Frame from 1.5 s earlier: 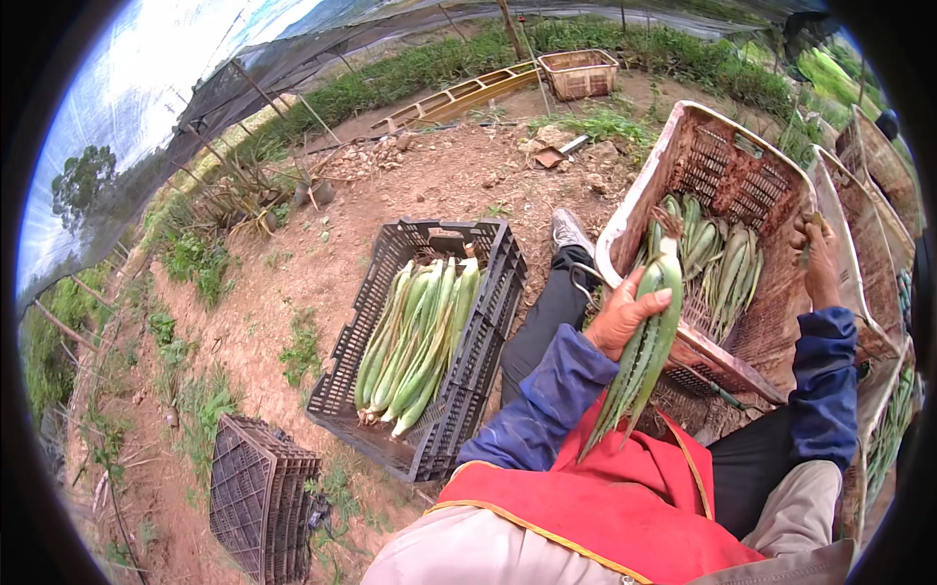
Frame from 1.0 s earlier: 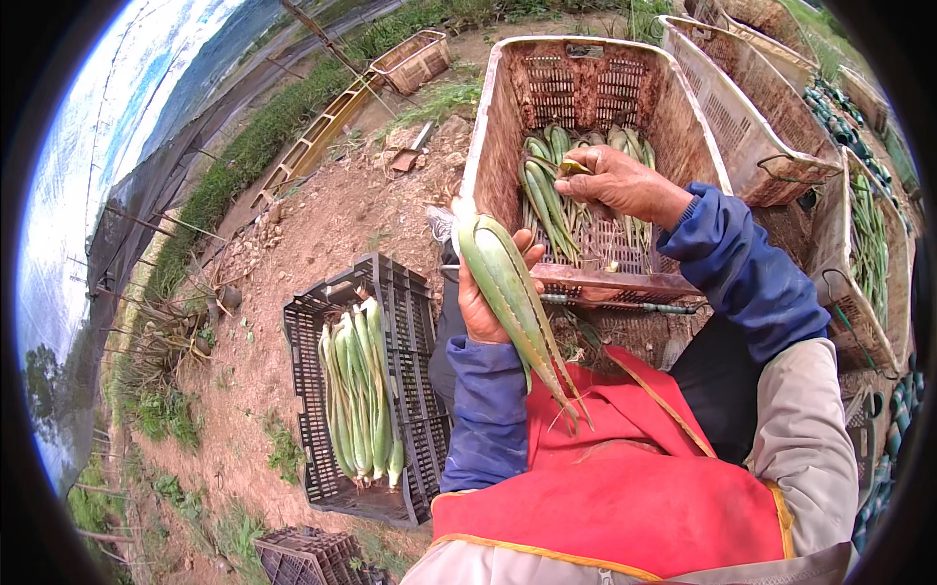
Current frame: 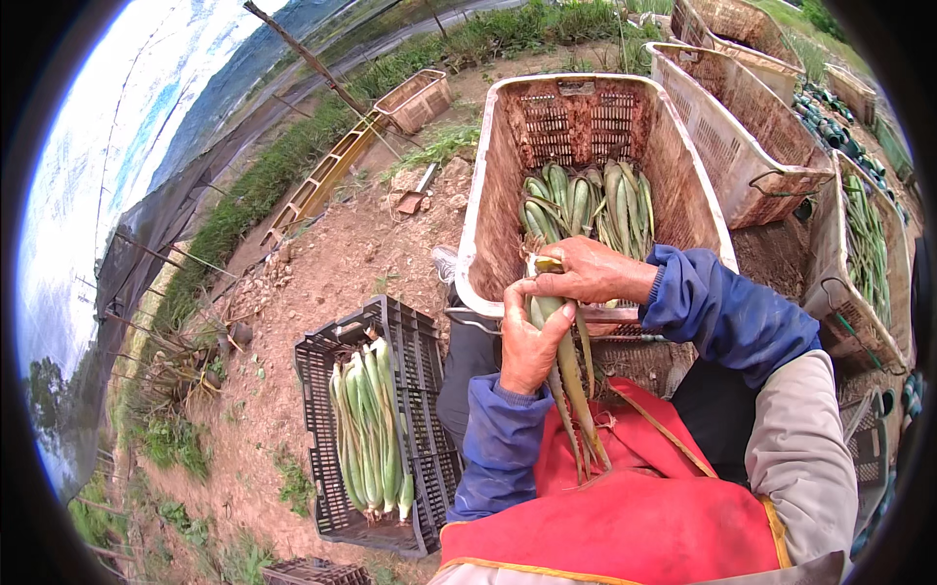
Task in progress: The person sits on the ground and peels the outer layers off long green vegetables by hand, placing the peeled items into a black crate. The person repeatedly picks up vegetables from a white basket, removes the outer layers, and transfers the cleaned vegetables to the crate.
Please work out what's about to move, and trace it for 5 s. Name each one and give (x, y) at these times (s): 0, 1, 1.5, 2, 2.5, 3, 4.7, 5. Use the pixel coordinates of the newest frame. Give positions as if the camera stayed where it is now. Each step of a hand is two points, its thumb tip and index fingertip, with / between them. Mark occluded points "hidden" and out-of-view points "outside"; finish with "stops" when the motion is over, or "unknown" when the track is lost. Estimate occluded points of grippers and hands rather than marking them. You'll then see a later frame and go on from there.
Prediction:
slender green aloe plant: (564, 358) (565, 360) (558, 347) (554, 340) (570, 345) (571, 341) (383, 452) (376, 448)
olive-green aloe leaf: (583, 339) (621, 317) (617, 304) (594, 289) (619, 296) (615, 299) (683, 173) (684, 175)
left hand: (571, 308)/(543, 279) (570, 318)/(549, 277) (543, 307)/(548, 278) (511, 313)/(557, 266) (518, 298)/(569, 287) (579, 319)/(546, 281) (377, 488)/(379, 485) (375, 472)/(388, 465)
right hand: (531, 294)/(546, 281) (545, 286)/(563, 283) (552, 268)/(562, 264) (541, 240)/(544, 243) (544, 260)/(550, 256) (551, 248)/(555, 234) (657, 102)/(649, 103) (656, 99)/(647, 100)

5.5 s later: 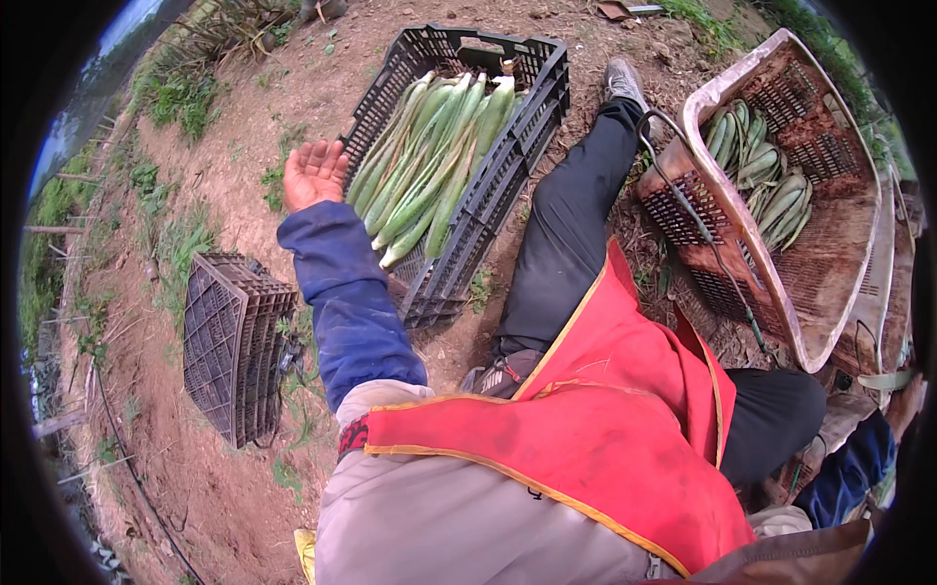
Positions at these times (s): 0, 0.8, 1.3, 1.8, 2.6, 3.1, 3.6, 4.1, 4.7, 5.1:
large thick aloe plant: (783, 208) (783, 208) (783, 208) (783, 199) (882, 186) (775, 215) (767, 230) (789, 241) (766, 237) (767, 236)
narrow green aloe leaf: hidden hidden hidden hidden hidden hidden hidden hidden (762, 255) (787, 269)
left hand: (291, 152)/(308, 146) (683, 276)/(679, 285) (652, 266)/(648, 271) (628, 286)/(624, 284) (690, 246)/(699, 254) (745, 151)/(754, 140) (769, 235)/(759, 152) (788, 221)/(784, 182) (742, 140)/(780, 177) (774, 190)/(777, 185)

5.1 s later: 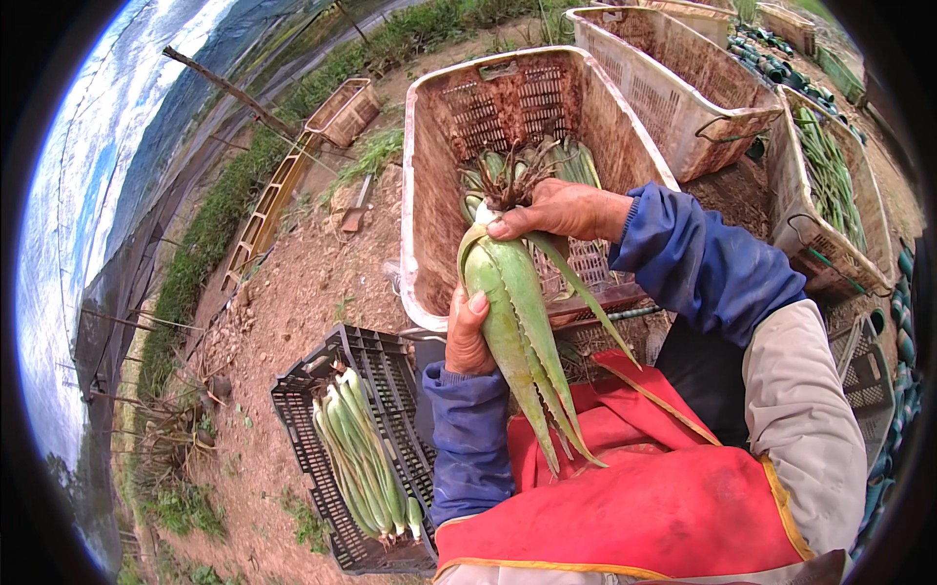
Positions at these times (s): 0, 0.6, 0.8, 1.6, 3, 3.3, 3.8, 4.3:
large thick aloe plant: (517, 322) (520, 315) (523, 312) (541, 330) (546, 316) (511, 318) stops
narrow green aloe leaf: (577, 285) (574, 281) (567, 279) (590, 237) hidden hidden hidden hidden
curved brownish-green aloe leaf: hidden (492, 343) (491, 334) (515, 345) (578, 313) (548, 307) (566, 300) (576, 272)
left hand: (480, 296)/(500, 254) (423, 286)/(468, 242) (438, 289)/(466, 241) (471, 346)/(530, 259) (562, 304)/(526, 248) (528, 301)/(483, 256) (539, 303)/(476, 259) (507, 306)/(504, 248)
right hand: (493, 234)/(508, 241) (478, 215)/(491, 200) (473, 218)/(486, 202) (493, 234)/(511, 217) (891, 288)/(894, 303) (665, 160)/(653, 151) (473, 243)/(494, 237) (479, 203)/(497, 220)

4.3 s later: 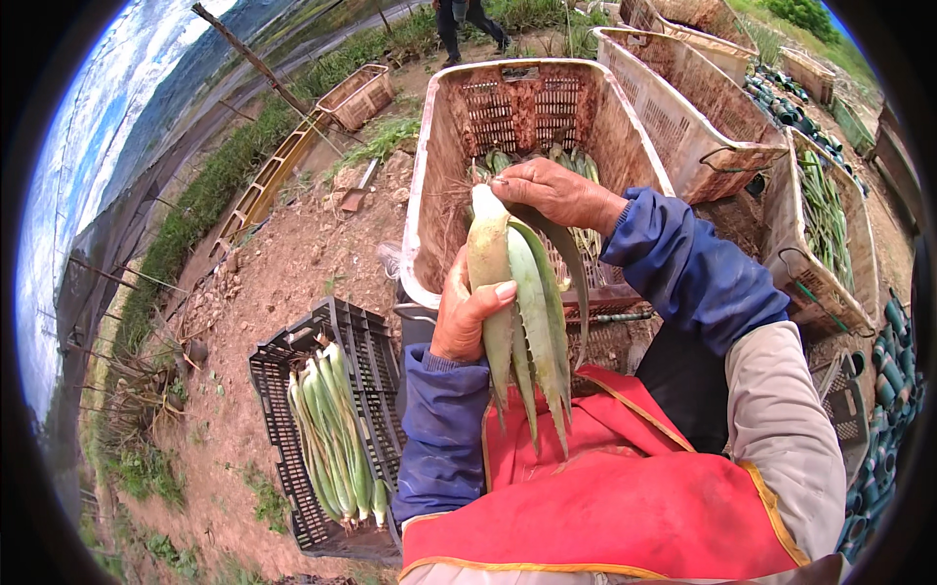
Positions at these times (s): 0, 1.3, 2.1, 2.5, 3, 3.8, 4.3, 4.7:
large thick aloe plant: (515, 300) (486, 315) (477, 329) (494, 322) (462, 313) (427, 324) (482, 294) (509, 311)
curved brownish-green aloe leaf: (574, 266) (560, 263) (573, 237) (579, 255) (586, 275) hidden hidden hidden
broad dark green aloe leaf: hidden hidden hidden hidden hidden (452, 308) (516, 291) (546, 312)
left hand: (508, 285)/(508, 235) (422, 276)/(481, 245) (412, 299)/(461, 250) (432, 279)/(473, 246) (389, 274)/(427, 236) (422, 297)/(438, 248) (496, 292)/(444, 228) (525, 301)/(463, 241)
right hand: (491, 189)/(504, 209) (494, 187)/(498, 195) (509, 144)/(502, 121) (503, 191)/(509, 183) (503, 206)/(514, 195) (900, 333)/(907, 319) (627, 225)/(615, 206) (474, 228)/(483, 239)

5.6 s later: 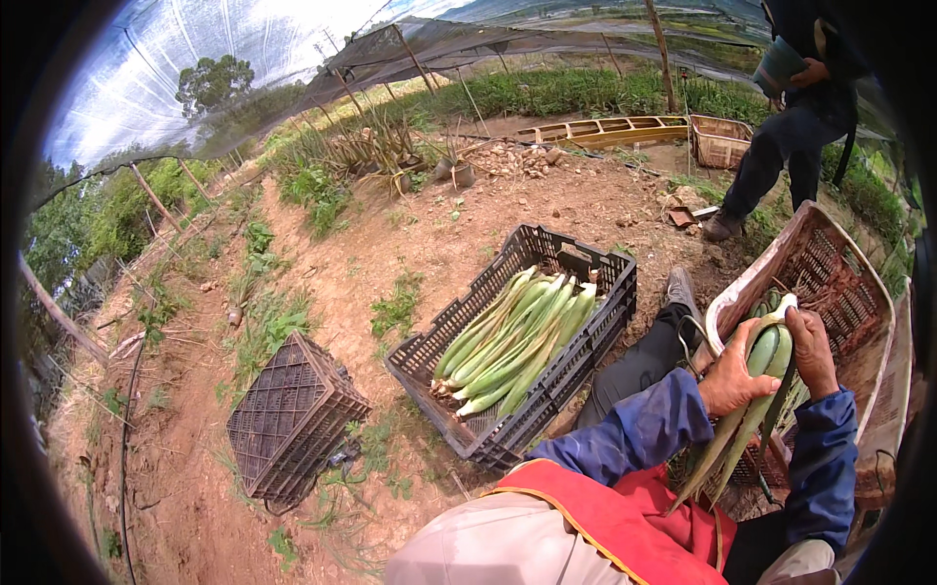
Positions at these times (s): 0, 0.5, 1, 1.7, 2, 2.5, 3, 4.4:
large thick aloe plant: (754, 385) (748, 384) (747, 382) (753, 399) (757, 398) (682, 330) (521, 341) (513, 360)
broad dark green aloe leaf: (779, 398) (785, 378) (784, 373) (811, 368) (820, 365) (834, 362) (844, 357) (869, 355)
left hand: (776, 384)/(767, 317) (762, 358)/(756, 324) (761, 367)/(766, 338) (759, 358)/(793, 373) (764, 350)/(797, 370) (628, 296)/(661, 288) (482, 343)/(495, 332) (669, 387)/(695, 391)
right hand: (790, 307)/(782, 335) (782, 297)/(780, 325) (793, 297)/(785, 307) (791, 307)/(777, 307) (784, 319)/(776, 320) (860, 298)/(852, 294) (874, 290)/(866, 284) (900, 317)/(892, 308)

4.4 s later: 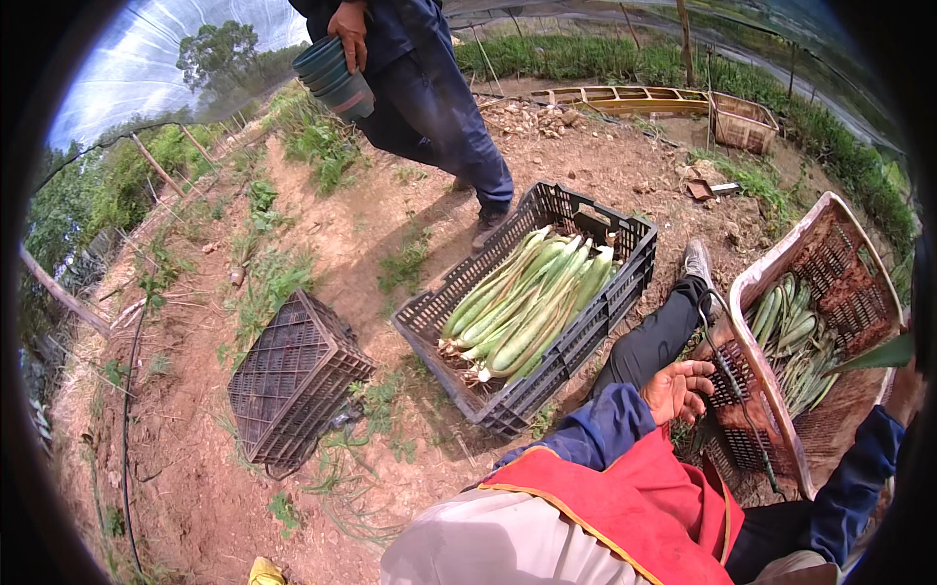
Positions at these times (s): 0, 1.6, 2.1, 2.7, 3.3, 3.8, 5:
dark green aloe plant with roots: hidden (763, 327) (772, 322) (882, 304) (769, 347) (782, 372) (777, 418)
thin brownish aloe leaf: hidden hidden hidden hidden (777, 379) (763, 412) (822, 414)
left hand: (687, 362)/(712, 368) (688, 403)/(691, 409) (691, 416)/(694, 417) (744, 361)/(758, 373) (785, 318)/(790, 324) (787, 393)/(792, 337) (786, 353)/(812, 400)
right hand: (910, 325)/(904, 315) (769, 329)/(780, 317) (781, 327)/(794, 316) (889, 322)/(887, 288) (812, 366)/(801, 352) (818, 323)/(812, 352) (841, 345)/(833, 332)

